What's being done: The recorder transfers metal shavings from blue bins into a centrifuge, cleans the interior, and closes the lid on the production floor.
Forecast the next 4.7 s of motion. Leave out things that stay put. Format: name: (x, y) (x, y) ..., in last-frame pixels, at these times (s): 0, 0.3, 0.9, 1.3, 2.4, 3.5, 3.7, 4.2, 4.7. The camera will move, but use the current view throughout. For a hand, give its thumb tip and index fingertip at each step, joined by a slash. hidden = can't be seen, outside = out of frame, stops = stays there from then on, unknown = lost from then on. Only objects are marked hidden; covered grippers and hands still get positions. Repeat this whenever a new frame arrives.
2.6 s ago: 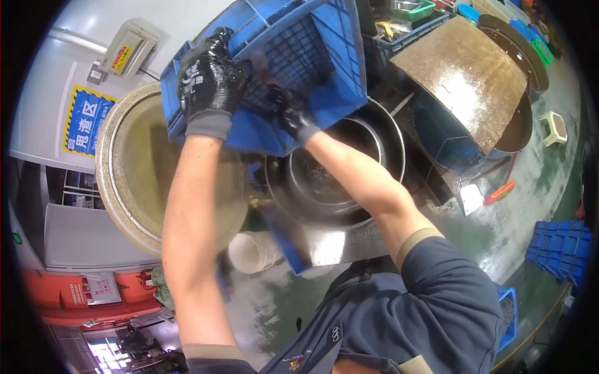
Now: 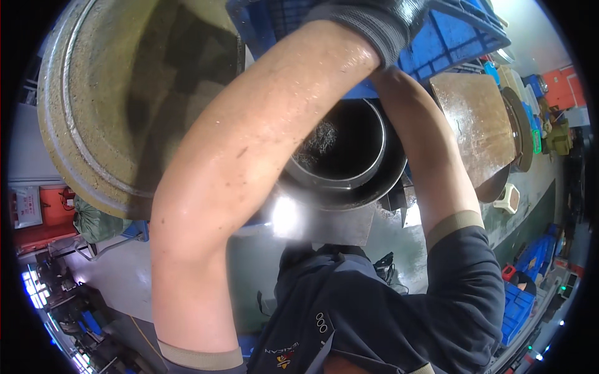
blue plastic bin: (384, 33) (453, 53) (412, 47) (407, 54) (405, 54) (434, 58) (409, 42) (416, 53) (414, 54)
left hand: outside outside outside (406, 6)/outside (432, 2)/outside (478, 23)/outside (428, 6)/outside (428, 12)/outside (423, 10)/outside
right hand: (359, 31)/(364, 22) (347, 43)/(342, 33) (341, 86)/(338, 73) (330, 107)/(325, 107) (323, 59)/(315, 45) (357, 82)/(349, 76) (360, 124)/(355, 107) (412, 80)/(408, 76) (374, 166)/(370, 156)

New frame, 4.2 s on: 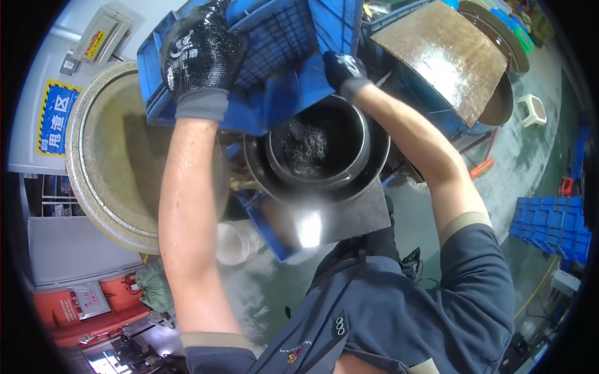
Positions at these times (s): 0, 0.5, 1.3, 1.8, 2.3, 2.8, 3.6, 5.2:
blue plastic bin: (262, 58) (259, 61) (278, 44) (276, 43) (303, 100) (360, 104) (328, 156) (467, 279)
metal scraper with wooden handle: hidden (331, 145) (436, 144) (431, 137) hidden hidden hidden hidden
left hand: (244, 29)/(229, 1) (238, 31)/(229, 3) (197, 47)/(196, 13) (189, 56)/(186, 23) (298, 170)/(281, 134) (363, 261)/(343, 250) (351, 273)/(340, 261) (404, 310)/(401, 298)
right hand: (329, 65)/(326, 64) (343, 153)/(337, 147) (457, 143)/(450, 140) (450, 147)/(444, 141) (434, 132)/(408, 139) (430, 131)/(419, 124) (411, 141)/(396, 128) unknown

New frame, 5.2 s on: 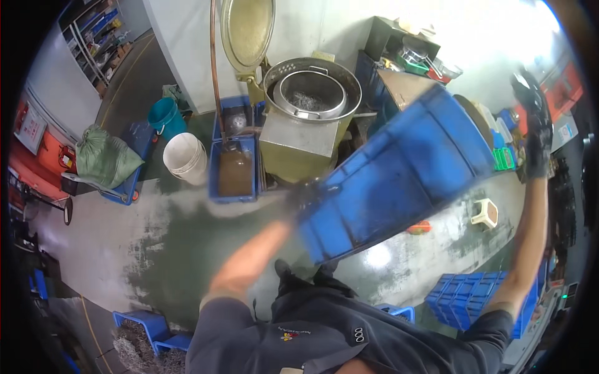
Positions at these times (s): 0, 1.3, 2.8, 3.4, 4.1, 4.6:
blue plastic bin: (393, 178) (341, 144) hidden (545, 319) hidden hidden
left hand: (329, 192)/(330, 181) (288, 179)/(298, 171) (542, 299)/(544, 298) (537, 296)/(538, 287) (540, 304)/(544, 302) (539, 308)/(543, 302)
right hand: (524, 113)/(519, 91) (399, 186)/(390, 178) outside outside outside (414, 370)/(412, 373)

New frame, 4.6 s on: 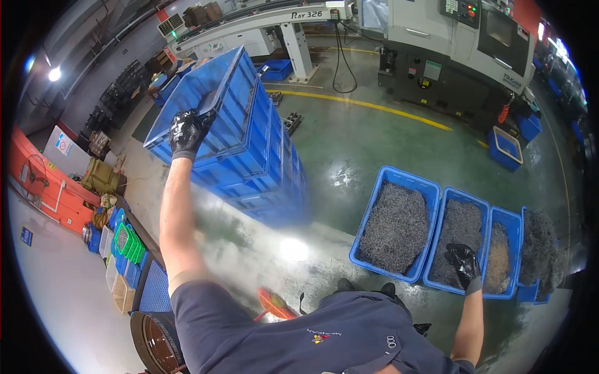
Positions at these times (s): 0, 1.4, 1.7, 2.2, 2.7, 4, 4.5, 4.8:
blue plastic bin: (206, 108) (242, 324) stops
left hand: (209, 117)/(196, 117) outside (439, 371)/(439, 368) outside outside outside outside outside
right hand: (450, 255)/(450, 249) (370, 241)/(373, 244) (353, 325)/(360, 324) outside outside unknown

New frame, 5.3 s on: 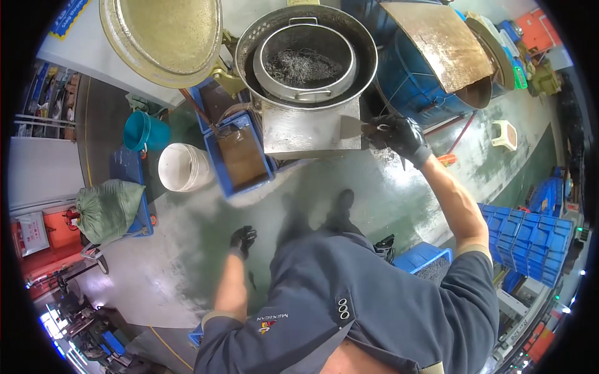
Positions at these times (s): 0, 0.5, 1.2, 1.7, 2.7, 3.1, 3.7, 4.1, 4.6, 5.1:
metal scraper with wooden handle: (361, 129) (374, 144) (359, 130) (363, 96) hidden hidden (293, 52) (318, 77) (313, 61) (309, 46)
left hand: (246, 228)/(250, 228) (234, 222)/(240, 223) (216, 207)/(222, 208) (229, 206)/(235, 206) (287, 94)/(281, 82) (288, 103)/(278, 93) (286, 93)/(280, 81) stops
right hand: (371, 133)/(365, 128) (395, 161)/(395, 150) (369, 148)/(369, 144) (380, 116)/(377, 116) (336, 66)/(333, 68) (290, 101)/(284, 96) (305, 51)/(301, 50) (325, 75)/(322, 72) (328, 81)/(325, 81) (321, 47)/(320, 47)

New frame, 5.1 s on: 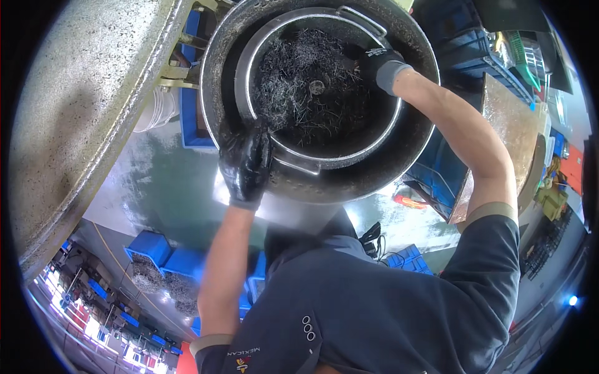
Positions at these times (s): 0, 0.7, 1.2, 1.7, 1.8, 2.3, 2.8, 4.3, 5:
metal scraper with wooden handle: (350, 51) (322, 75) (303, 91) hidden hidden hidden hidden hidden (296, 76)
right hand: (365, 68)/(365, 62) (355, 100)/(349, 87) (323, 91)/(325, 90) (333, 33)/(334, 27) (319, 46)/(318, 44) (300, 82)/(304, 81) (320, 126)/(315, 119) (354, 91)/(346, 75) (318, 91)/(320, 81)

